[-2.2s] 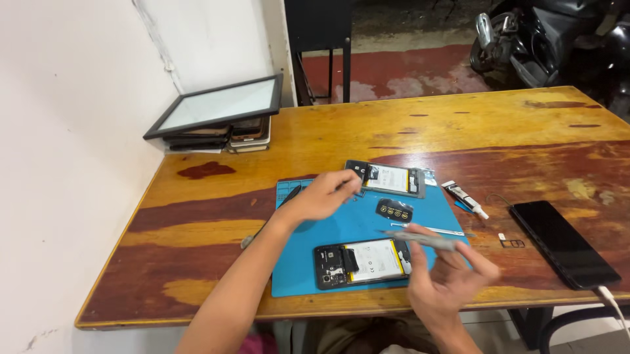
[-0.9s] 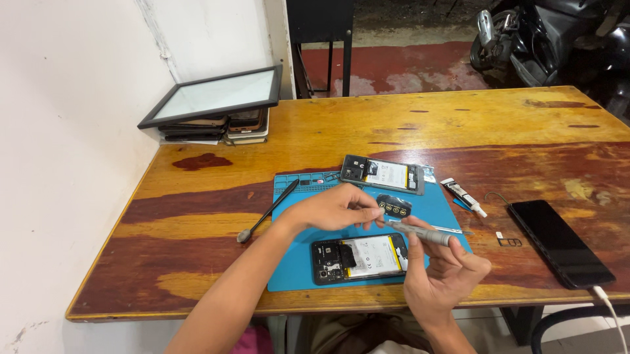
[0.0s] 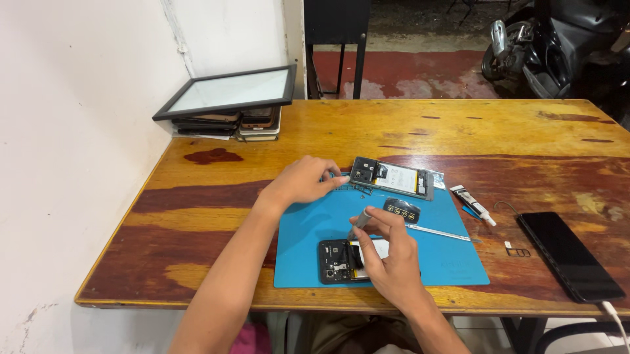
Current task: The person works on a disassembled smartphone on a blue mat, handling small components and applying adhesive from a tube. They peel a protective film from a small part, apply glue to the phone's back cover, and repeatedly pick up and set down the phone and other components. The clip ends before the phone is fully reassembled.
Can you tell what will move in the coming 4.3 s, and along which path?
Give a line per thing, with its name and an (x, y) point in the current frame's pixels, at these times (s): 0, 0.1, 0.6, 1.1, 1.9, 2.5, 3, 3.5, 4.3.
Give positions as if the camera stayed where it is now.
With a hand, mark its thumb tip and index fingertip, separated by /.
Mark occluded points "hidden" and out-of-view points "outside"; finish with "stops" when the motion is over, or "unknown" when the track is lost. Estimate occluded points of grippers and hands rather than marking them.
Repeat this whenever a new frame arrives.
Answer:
silver precision screwdriver: (360, 222) (364, 222) (419, 214) (442, 203) (446, 202) (444, 202) (445, 203) (391, 218) (382, 220)
left hand: (346, 181)/(337, 177) (349, 182)/(339, 177) (363, 243)/(378, 229) (397, 228)/(399, 221) (402, 225)/(402, 220) (400, 223)/(402, 215) (407, 224)/(404, 219) (377, 179)/(357, 189) (377, 187)/(360, 194)
right hand: (358, 231)/(369, 210) (361, 231)/(373, 211) (414, 216)/(449, 201) (437, 205)/(473, 191) (443, 205)/(479, 193) (442, 206)/(477, 194) (443, 206)/(477, 192) (390, 224)/(405, 204) (380, 226)/(392, 210)

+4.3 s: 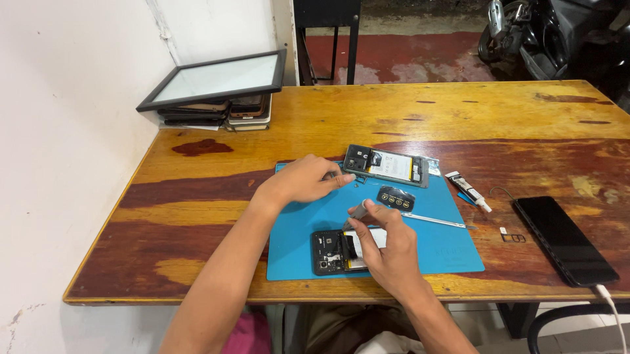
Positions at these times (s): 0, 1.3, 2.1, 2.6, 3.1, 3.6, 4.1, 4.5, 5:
silver precision screwdriver: (356, 215) (354, 216) (365, 216) (366, 222) (422, 210) (436, 208) stops
left hand: (353, 179)/(337, 185) (344, 188)/(342, 180) (380, 187)/(371, 184) (375, 190)/(363, 186) (375, 185)/(366, 183) (373, 160)/(362, 161) (389, 161)/(380, 156) (402, 155)/(389, 150) (399, 141)/(396, 136)
right hand: (354, 222)/(366, 205) (344, 228)/(360, 203) (372, 230)/(384, 203) (371, 235)/(383, 206) (442, 220)/(437, 192) (536, 187)/(531, 179) (549, 164)/(560, 163) (596, 103)/(600, 106) (493, 107)/(491, 105)

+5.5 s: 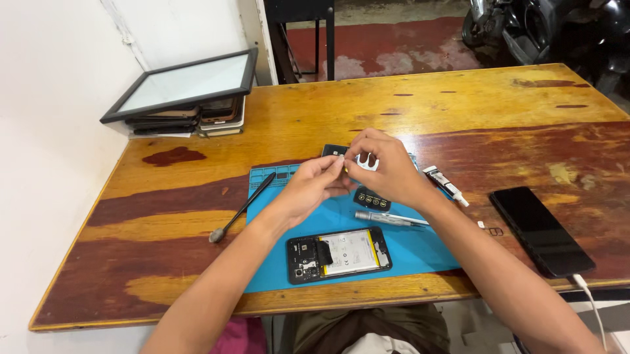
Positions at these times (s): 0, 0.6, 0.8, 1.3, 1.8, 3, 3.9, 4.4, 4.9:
thin curved wire: (345, 167) (317, 196) (311, 195) (311, 197) (306, 199) (307, 205) stops
left hand: (339, 161)/(353, 168) (333, 165)/(334, 167) (332, 165)/(333, 166) (333, 168)/(335, 167) (331, 166)/(333, 167) (332, 164)/(335, 166) stops

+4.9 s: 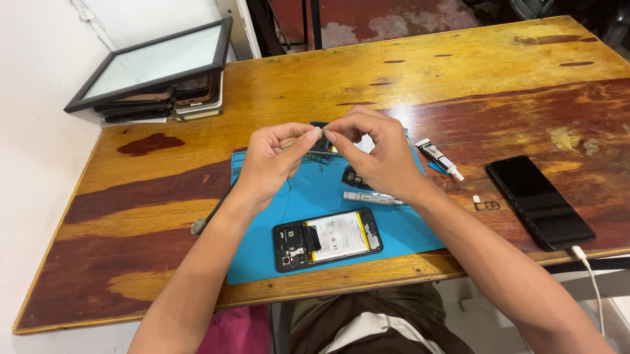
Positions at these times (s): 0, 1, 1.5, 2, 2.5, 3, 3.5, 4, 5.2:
left hand: (314, 135)/(320, 138) (315, 136)/(323, 138) (316, 140)/(321, 143) (320, 142)/(325, 145) (322, 145)/(324, 146) (320, 161)/(320, 155) (324, 159)/(322, 153) (315, 142)/(318, 138) (319, 144)/(323, 143)
right hand: (329, 138)/(328, 134) (329, 141)/(327, 135) (328, 144)/(329, 139) (333, 147)/(336, 142) (331, 150)/(336, 138) (341, 136)/(339, 136) (341, 136)/(337, 136) (333, 159)/(331, 154) (330, 146)/(330, 140)

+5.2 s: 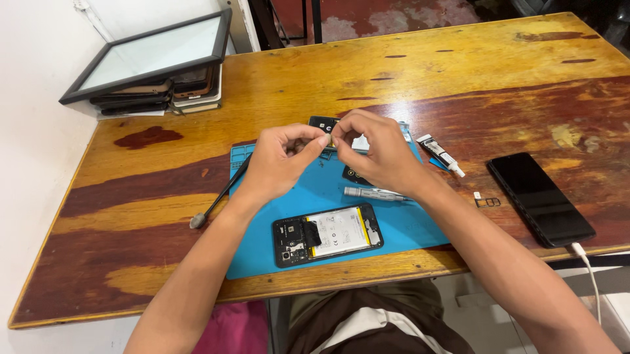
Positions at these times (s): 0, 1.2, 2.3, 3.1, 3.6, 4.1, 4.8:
left hand: (325, 142)/(329, 142) (328, 132)/(330, 122) (323, 132)/(328, 130) (322, 131)/(331, 137) (310, 143)/(304, 145) (308, 150)/(301, 147) (306, 159)/(301, 155)
right hand: (337, 145)/(337, 138) (345, 129)/(339, 128) (340, 133)/(330, 137) (337, 140)/(332, 142) (334, 195)/(329, 192) (338, 195)/(328, 192) (342, 196)/(327, 191)

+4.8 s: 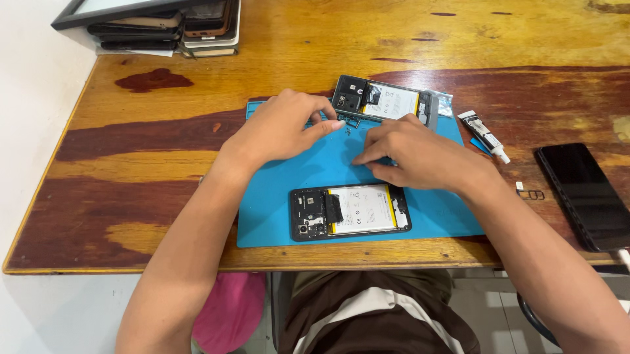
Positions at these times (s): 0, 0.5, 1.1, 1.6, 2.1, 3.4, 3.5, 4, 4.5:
left hand: (340, 126)/(332, 121) (333, 136)/(333, 125) (325, 151)/(327, 144) (346, 149)/(348, 128) (373, 133)/(368, 101) (344, 162)/(341, 152) stops
right hand: (375, 174)/(357, 166) (370, 173)/(359, 163) (359, 164)/(354, 161) (364, 139)/(360, 140) (379, 117)/(370, 122) (383, 147)/(391, 139) (387, 150)/(398, 137) (575, 218)/outside (580, 223)/outside

